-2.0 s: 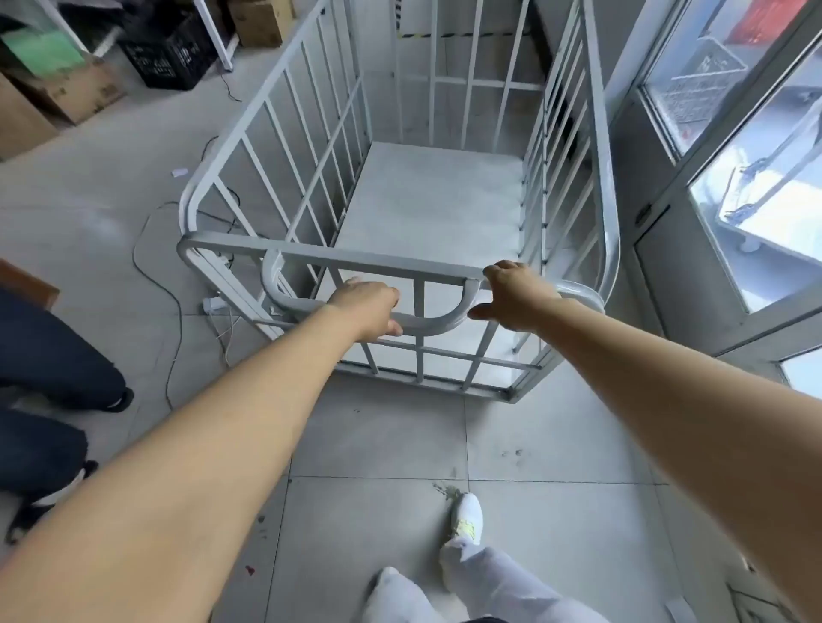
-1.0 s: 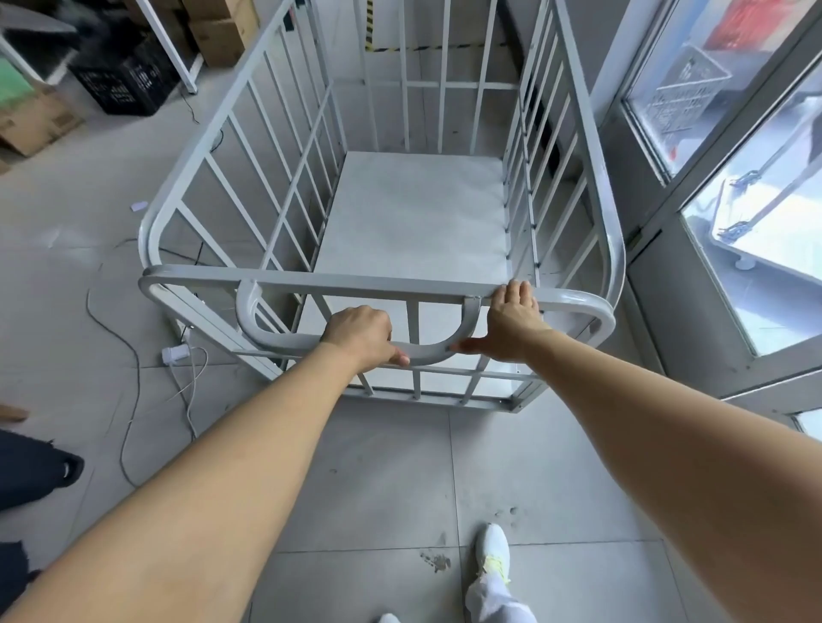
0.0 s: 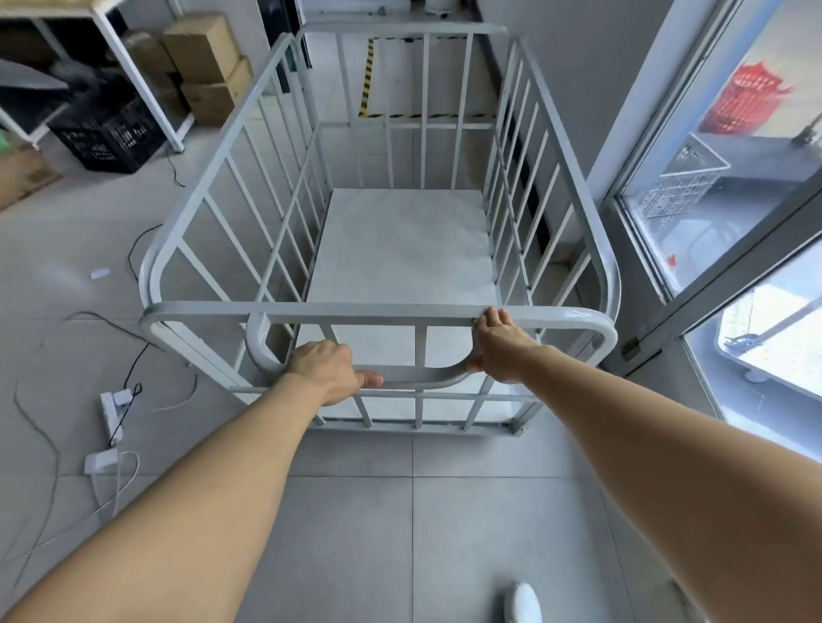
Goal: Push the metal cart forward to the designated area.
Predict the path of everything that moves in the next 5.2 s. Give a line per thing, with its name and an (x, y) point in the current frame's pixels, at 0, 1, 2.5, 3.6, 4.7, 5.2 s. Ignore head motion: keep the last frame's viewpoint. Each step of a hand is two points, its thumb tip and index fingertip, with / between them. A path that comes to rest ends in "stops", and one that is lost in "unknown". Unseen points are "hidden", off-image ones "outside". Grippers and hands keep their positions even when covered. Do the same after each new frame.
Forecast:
white metal cage cart: (401, 257) (424, 126) (364, 23) outside outside outside
left hand: (384, 373)/(335, 370) (421, 187)/(386, 200) (334, 71)/(322, 78) (354, 14)/(345, 21) outside outside
right hand: (465, 364)/(487, 323) (477, 184)/(485, 153) (376, 70)/(393, 55) (390, 19)/(401, 6) outside outside

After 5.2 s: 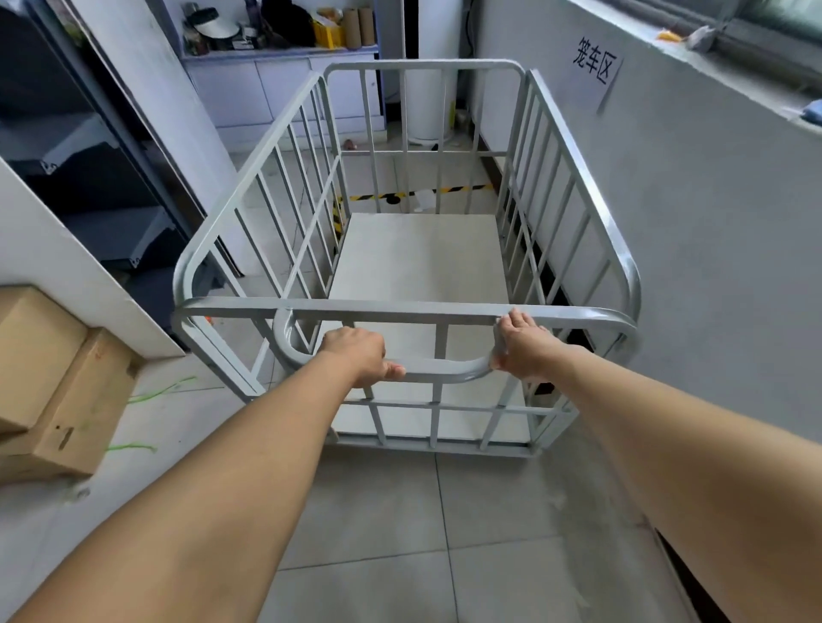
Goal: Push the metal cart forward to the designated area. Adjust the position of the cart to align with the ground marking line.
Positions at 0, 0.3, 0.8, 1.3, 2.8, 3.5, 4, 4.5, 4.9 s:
white metal cage cart: (417, 276) (407, 234) (379, 186) (370, 168) (457, 154) (470, 162) (471, 169) stops
left hand: (408, 366)/(372, 364) (391, 308)/(362, 310) (351, 247)/(328, 252) (332, 221)/(314, 228) (488, 205)/(463, 210) (482, 206)/(463, 212) (480, 207)/(463, 214) stops
right hand: (491, 354)/(504, 309) (467, 302)/(480, 268) (420, 247)/(438, 224) (394, 226)/(415, 201) (519, 198)/(508, 184) (519, 197)/(512, 192) stops

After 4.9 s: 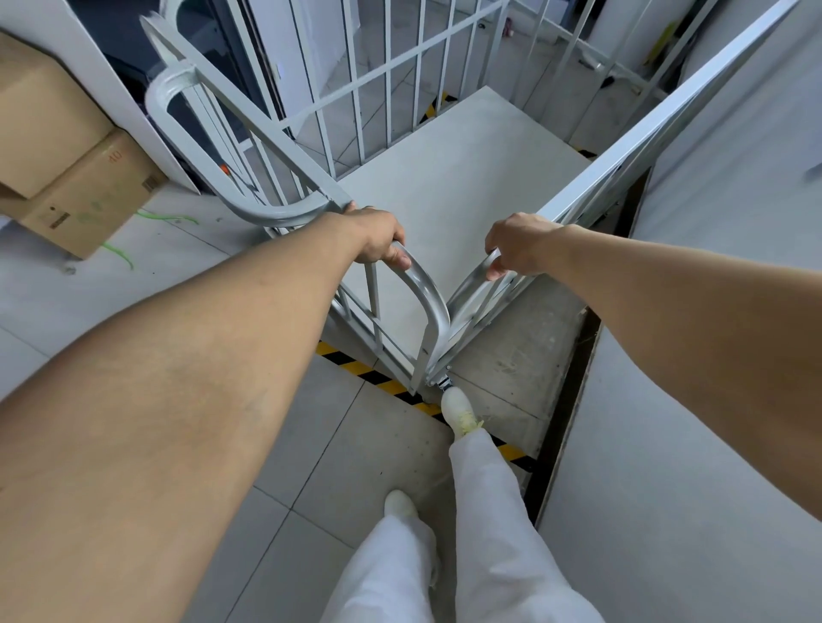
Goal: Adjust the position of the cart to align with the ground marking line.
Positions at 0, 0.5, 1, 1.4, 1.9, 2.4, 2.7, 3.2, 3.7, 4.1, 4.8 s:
white metal cage cart: (443, 193) (444, 188) (454, 178) (455, 179) (454, 194) (443, 208) (440, 201) (432, 206) (427, 206) stops
left hand: (411, 259)/(401, 247) (411, 256)/(403, 245) (401, 264)/(393, 256) (400, 264)/(392, 254) (402, 257)/(392, 245) (407, 266)/(395, 255) (400, 269)/(389, 260) (398, 264)/(388, 255) (391, 262)/(382, 250) (388, 260)/(379, 248) (383, 260)/(377, 248)
right hand: (483, 276)/(490, 253) (481, 278)/(489, 254) (473, 273)/(486, 251) (472, 274)/(485, 252) (474, 274)/(482, 254) (477, 281)/(482, 258) (471, 281)/(475, 258) (469, 282)/(474, 259) (463, 279)/(468, 256) (460, 279)/(466, 254) (455, 279)/(464, 255)

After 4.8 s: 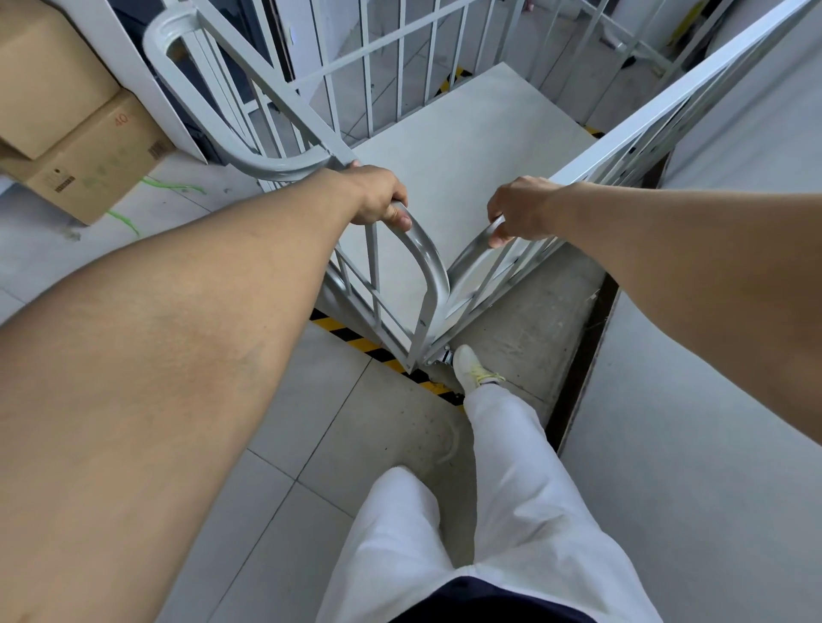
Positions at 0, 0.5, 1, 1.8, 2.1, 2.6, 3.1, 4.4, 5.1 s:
white metal cage cart: (456, 170) (463, 157) (479, 156) (457, 161) (456, 162) (444, 163) (436, 162) (446, 143) (460, 129)
left hand: (410, 222)/(402, 212) (423, 221)/(416, 211) (428, 211)/(420, 198) (396, 209)/(389, 195) (400, 206)/(392, 194) (395, 205)/(388, 193) (381, 201)/(375, 188) stops
right hand: (484, 244)/(492, 221) (502, 240)/(504, 220) (509, 226)/(514, 216) (477, 227)/(489, 217) (477, 225)/(490, 214) (471, 228)/(482, 214) (457, 227)/(468, 211) stops

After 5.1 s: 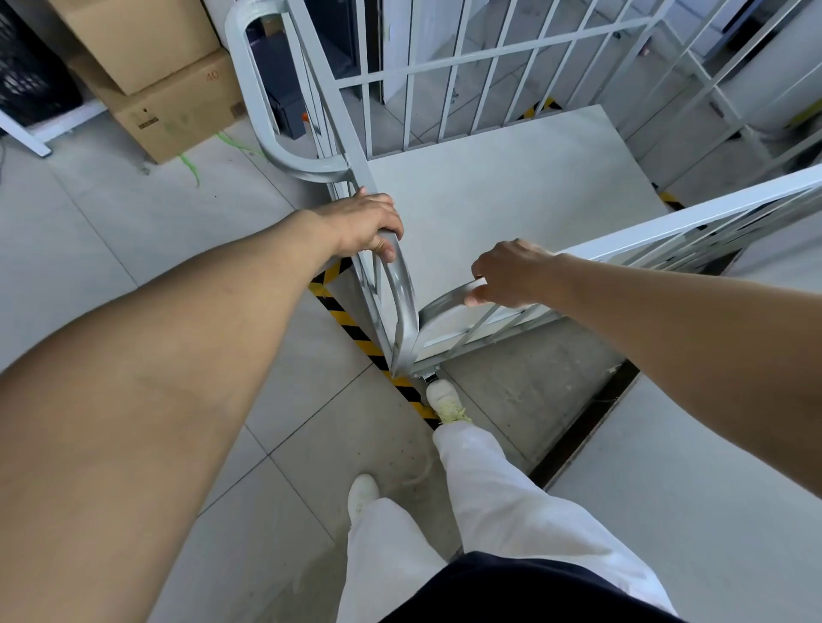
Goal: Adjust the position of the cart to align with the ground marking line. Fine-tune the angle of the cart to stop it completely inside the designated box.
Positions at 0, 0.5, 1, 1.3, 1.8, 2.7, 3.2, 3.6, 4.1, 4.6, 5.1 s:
white metal cage cart: (495, 203) (493, 204) (495, 202) (496, 200) (498, 192) (498, 143) (487, 139) (498, 155) (492, 170) (489, 176) (489, 191)
left hand: (394, 255)/(398, 235) (393, 251)/(397, 231) (392, 247)/(397, 226) (395, 248)/(400, 227) (390, 221)/(405, 214) outside outside outside outside outside outside
right hand: (461, 295)/(486, 280) (461, 290)/(484, 273) (462, 286)/(485, 274) (459, 288)/(482, 274) (408, 245)/(427, 245) outside outside outside outside outside outside

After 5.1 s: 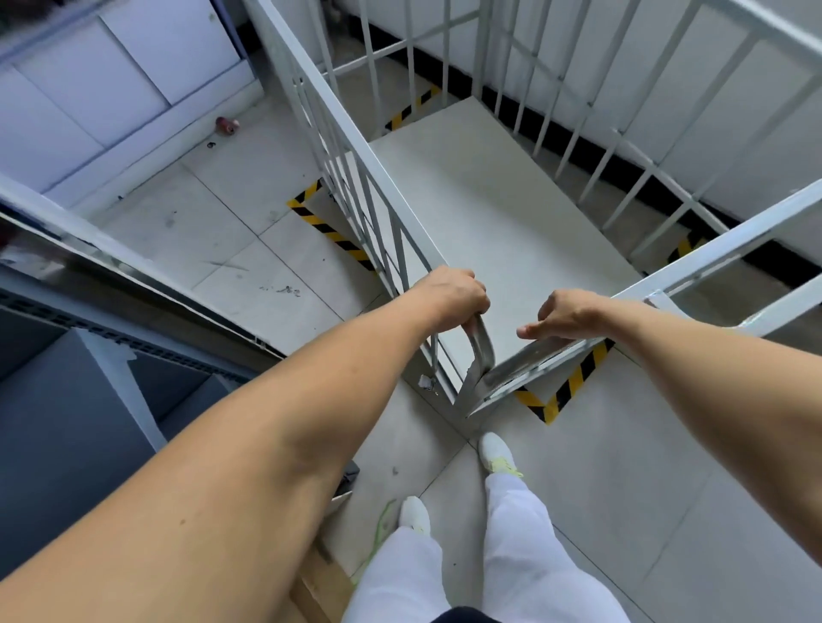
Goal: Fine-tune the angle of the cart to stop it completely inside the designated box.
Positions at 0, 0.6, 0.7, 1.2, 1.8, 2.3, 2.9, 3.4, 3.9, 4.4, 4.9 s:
white metal cage cart: (488, 221) (493, 223) (492, 221) (486, 216) (486, 216) (486, 216) (500, 199) (512, 207) (514, 209) stops
left hand: (469, 312)/(477, 311) (434, 265)/(443, 267) (429, 253)/(440, 252) (418, 157)/(443, 149) (447, 71)/(473, 76) (469, 91)/(493, 104) (396, 206)/(424, 220) (393, 209)/(421, 214) (394, 208)/(416, 212) (397, 210)/(403, 195) (407, 211)/(419, 213)
right hand: (515, 330)/(559, 340) (448, 298)/(468, 300) (446, 294)/(465, 292) (443, 196)/(465, 204) (459, 110)/(477, 131) (469, 126)/(487, 149) (417, 223)/(418, 233) (423, 240)/(422, 243) (424, 243)/(432, 256) (421, 225)/(424, 249) (425, 241)/(444, 257)

